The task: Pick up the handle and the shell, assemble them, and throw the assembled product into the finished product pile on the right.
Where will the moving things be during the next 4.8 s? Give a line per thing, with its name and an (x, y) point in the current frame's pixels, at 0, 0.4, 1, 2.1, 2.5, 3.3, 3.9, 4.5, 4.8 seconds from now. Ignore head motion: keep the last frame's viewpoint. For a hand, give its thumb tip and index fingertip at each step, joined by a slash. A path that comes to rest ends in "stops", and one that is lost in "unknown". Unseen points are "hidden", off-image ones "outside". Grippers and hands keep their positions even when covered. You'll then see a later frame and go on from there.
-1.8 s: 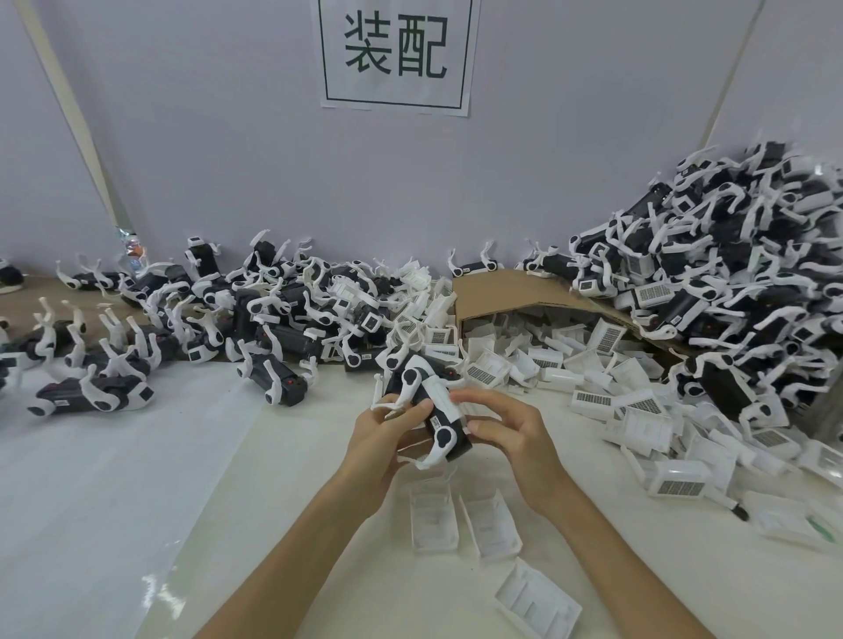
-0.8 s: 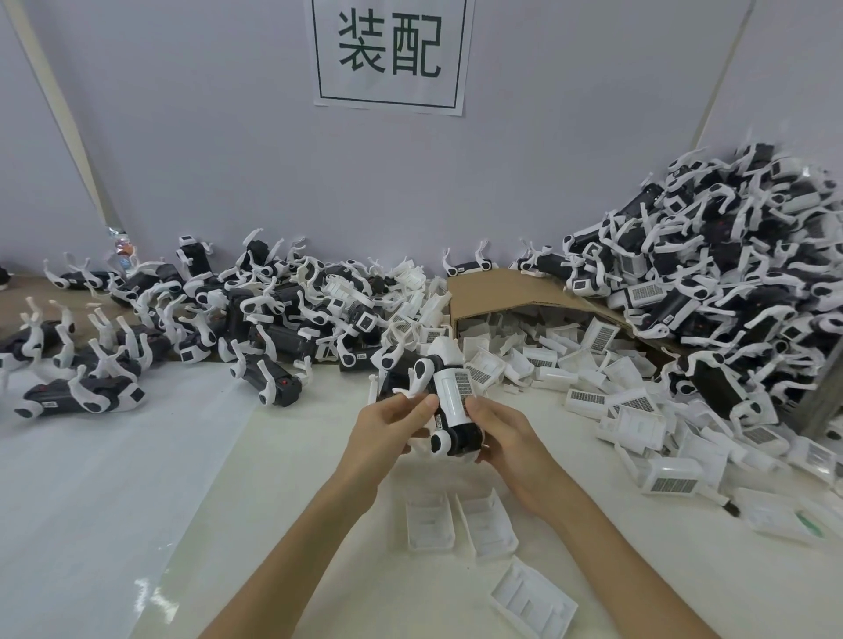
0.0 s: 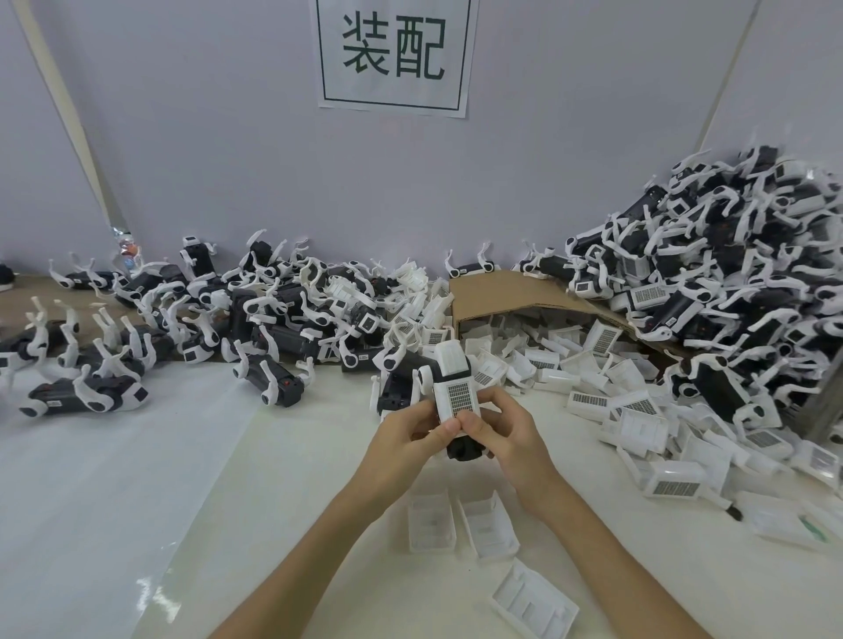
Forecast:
black and white robot dog body: (454, 401) (463, 414) (454, 405) (738, 45) outside hidden hidden hidden hidden
white shell with grille: (456, 398) (460, 417) (451, 409) (745, 32) hidden hidden hidden hidden hidden
black and white robot dog body: (419, 365) (419, 365) (419, 365) (419, 365) (419, 365) (422, 386) (379, 373) (341, 358) (401, 359)
white shell with grille: (484, 372) (484, 372) (484, 372) (484, 372) (488, 372) (490, 424) (497, 424) (474, 411) (476, 409)
left hand: (455, 416)/(465, 400) (462, 429)/(467, 400) (466, 419)/(460, 392) (365, 366)/(401, 381) (377, 391)/(378, 377) (390, 403)/(396, 405) (329, 373)/(346, 386) (299, 369)/(323, 381) (360, 354)/(358, 375)
right hand: (454, 411)/(460, 407) (460, 407)/(469, 371) (468, 407)/(475, 369) (727, 103)/(711, 125) (489, 378)/(492, 351) (495, 390)/(468, 402) (487, 398)/(487, 402) (469, 404)/(463, 403) (482, 390)/(464, 394)

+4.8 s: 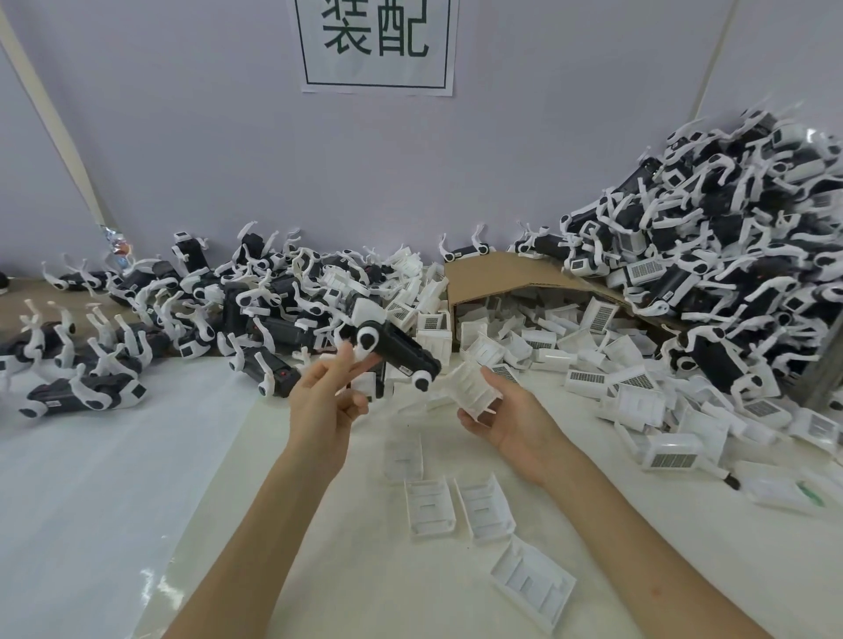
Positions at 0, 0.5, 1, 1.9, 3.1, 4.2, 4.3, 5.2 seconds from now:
black and white robot dog body: (391, 344) (444, 385) (449, 399) (438, 399) (438, 391) (442, 393) stops
white shell with grille: (470, 390) (479, 380) (469, 386) (445, 400) (442, 390) (442, 400) (440, 399) (434, 409)
left hand: (351, 341)/(350, 362) (405, 358)/(401, 382) (413, 367)/(407, 388) (390, 357)/(407, 369) (433, 388)/(454, 380) (438, 385)/(454, 380) (433, 384)/(452, 376) (446, 398)/(452, 377)
right hand: (476, 371)/(459, 377) (469, 378)/(476, 379) (465, 378)/(466, 385) (453, 382)/(416, 383) (438, 400)/(429, 385) (438, 401)/(426, 380) (440, 388)/(426, 380) (458, 378)/(450, 348)

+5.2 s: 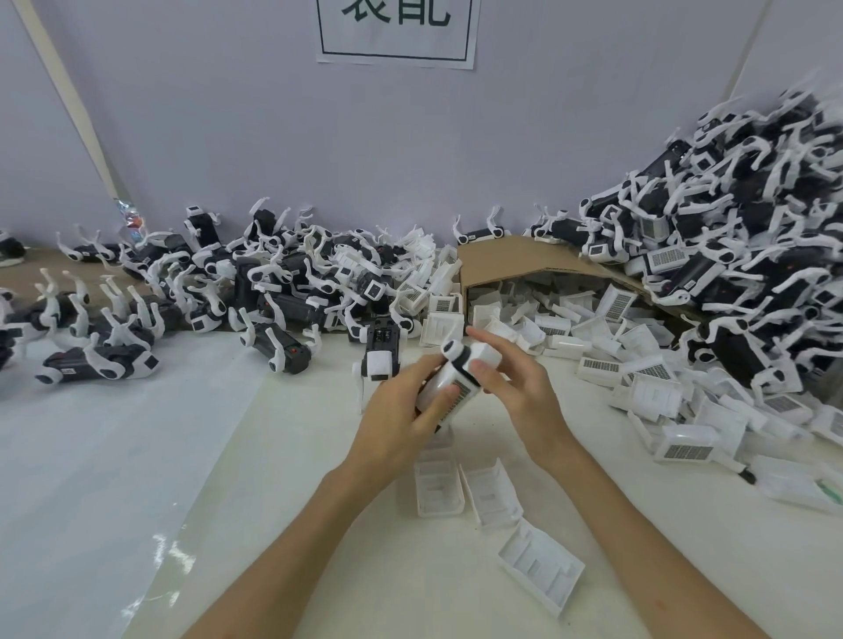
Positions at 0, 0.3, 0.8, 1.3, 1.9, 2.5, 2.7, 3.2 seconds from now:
black and white robot dog body: (454, 379) (454, 384) (461, 386) (674, 49) (785, 95) stops
white shell with grille: (448, 389) (446, 395) (466, 380) (683, 45) hidden hidden hidden hidden
black and white robot dog body: (381, 352) (381, 352) (381, 352) (381, 352) (375, 344) (381, 341) (391, 341) (404, 337)
white shell with grille: (432, 440) (432, 440) (432, 440) (432, 440) (412, 454) (450, 414) (465, 411) (491, 377)
left hand: (459, 379)/(466, 359) (472, 412)/(461, 367) (438, 363)/(432, 345) (379, 334)/(402, 342) (389, 379)/(377, 343) (375, 345)/(378, 346) (366, 341)/(382, 346) (382, 347)/(392, 351)
right hand: (472, 360)/(464, 329) (469, 365)/(460, 347) (486, 358)/(475, 368) (715, 87)/(689, 104) (420, 476)/(409, 447) (461, 429)/(448, 382) (465, 410)/(454, 391) (488, 383)/(485, 365)

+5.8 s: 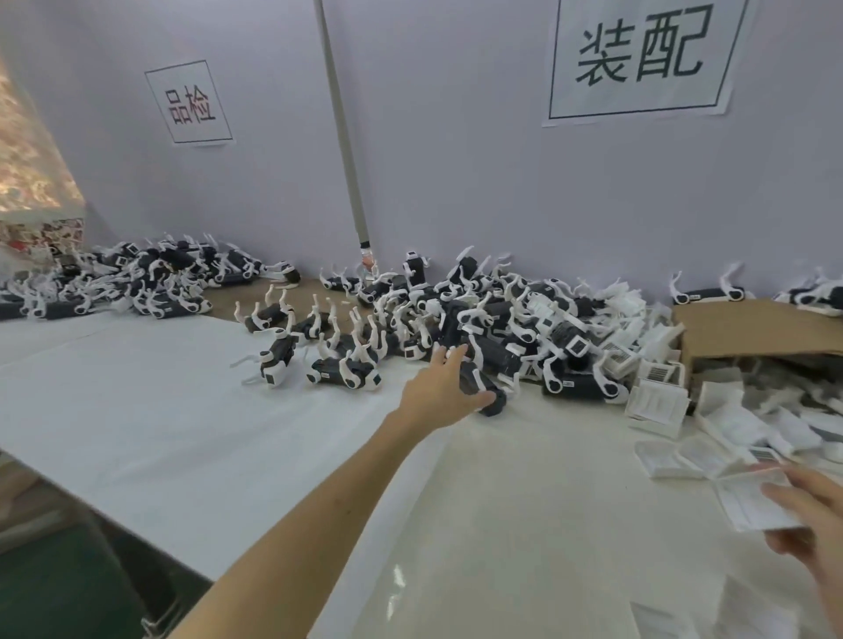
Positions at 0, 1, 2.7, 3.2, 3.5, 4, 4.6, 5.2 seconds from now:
white shell with grille: hidden (749, 477) hidden hidden (722, 497) (731, 491) (808, 487) (837, 479)
black and white robot dog body: (344, 372) (344, 372) (344, 372) (344, 372) (348, 369) (565, 389) (756, 456) (815, 485)

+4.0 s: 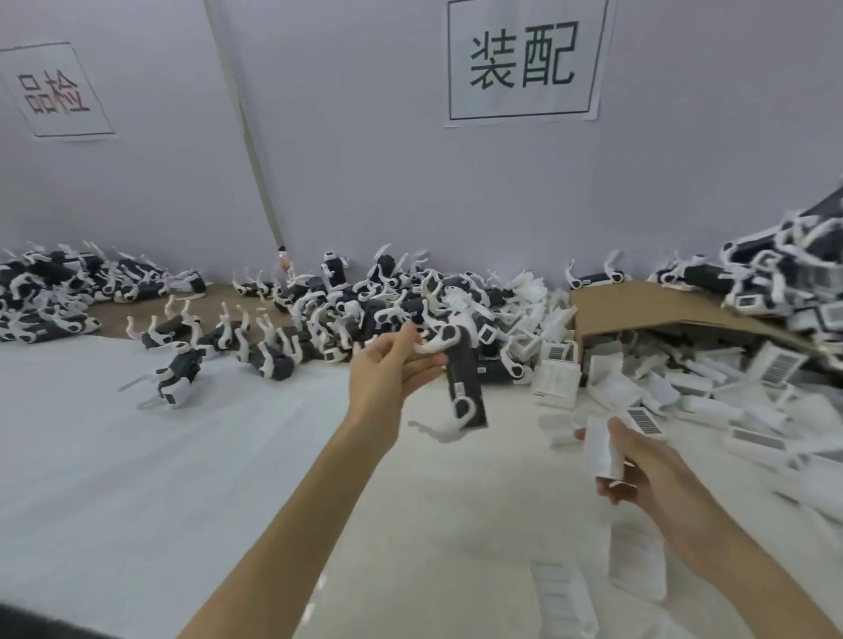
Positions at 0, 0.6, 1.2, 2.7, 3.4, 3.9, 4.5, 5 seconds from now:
white shell with grille: (603, 448) (655, 435) (675, 426) (599, 426) (588, 426) (566, 433) (575, 437) (576, 445)
black and white robot dog body: (461, 375) (609, 414) (652, 432) (585, 432) (580, 429) (564, 433) (576, 434) (572, 433)
left hand: (413, 323)/(422, 342) (534, 385)/(538, 404) (612, 432)/(597, 431) (578, 415)/(581, 419) (587, 422)/(594, 420) (591, 426)/(597, 432) (600, 432)/(601, 441) (574, 410)/(601, 433)
right hand: (609, 422)/(573, 448) (640, 399)/(584, 414) (671, 390)/(619, 411) (613, 425)/(601, 419) (611, 426)/(602, 404) (580, 448)/(568, 415) (594, 462)/(576, 420) (557, 468)/(563, 419)

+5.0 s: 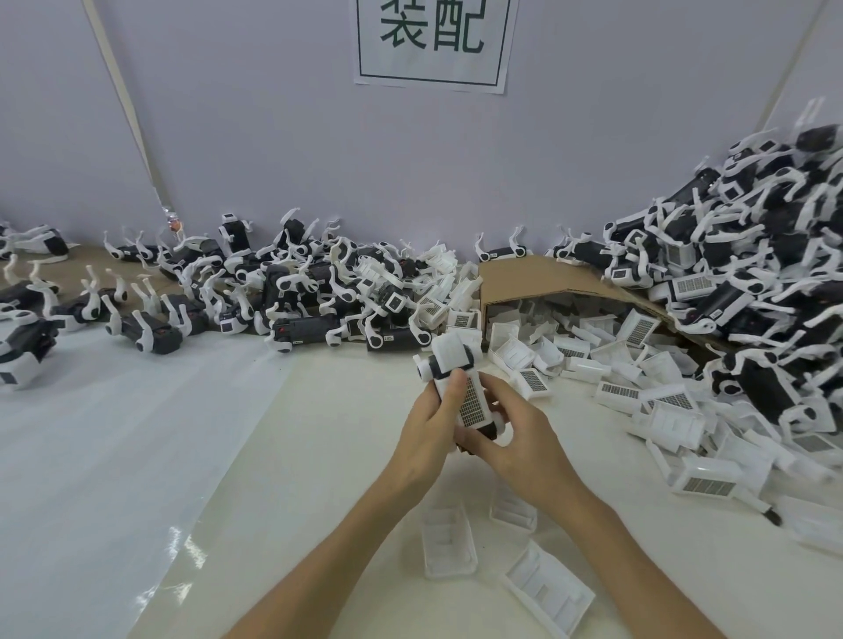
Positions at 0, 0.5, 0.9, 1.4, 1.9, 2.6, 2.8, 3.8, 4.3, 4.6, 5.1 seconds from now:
white shell with grille: (468, 402) (456, 398) (478, 386) (498, 396) (478, 410) (472, 433) (474, 432) (471, 421) stops
black and white robot dog body: (462, 390) (451, 396) (475, 380) (498, 390) (490, 398) (482, 412) (487, 409) stops
left hand: (466, 369)/(491, 390) (433, 367)/(490, 385) (454, 370)/(485, 380) (506, 414)/(501, 380) (483, 421)/(484, 376) (462, 428)/(479, 404) (466, 425)/(477, 408) (503, 416)/(477, 400) (490, 415)/(467, 410) (484, 413)/(460, 412) (500, 420)/(468, 408)
right hand: (450, 424)/(457, 378) (465, 405)/(456, 387) (477, 405)/(487, 367) (496, 384)/(487, 372) (488, 393)/(504, 358) (472, 411)/(480, 384) (499, 385)/(487, 374) (492, 383)/(474, 385) (489, 383)/(476, 371) (495, 376)/(490, 384) (506, 375)/(487, 388)

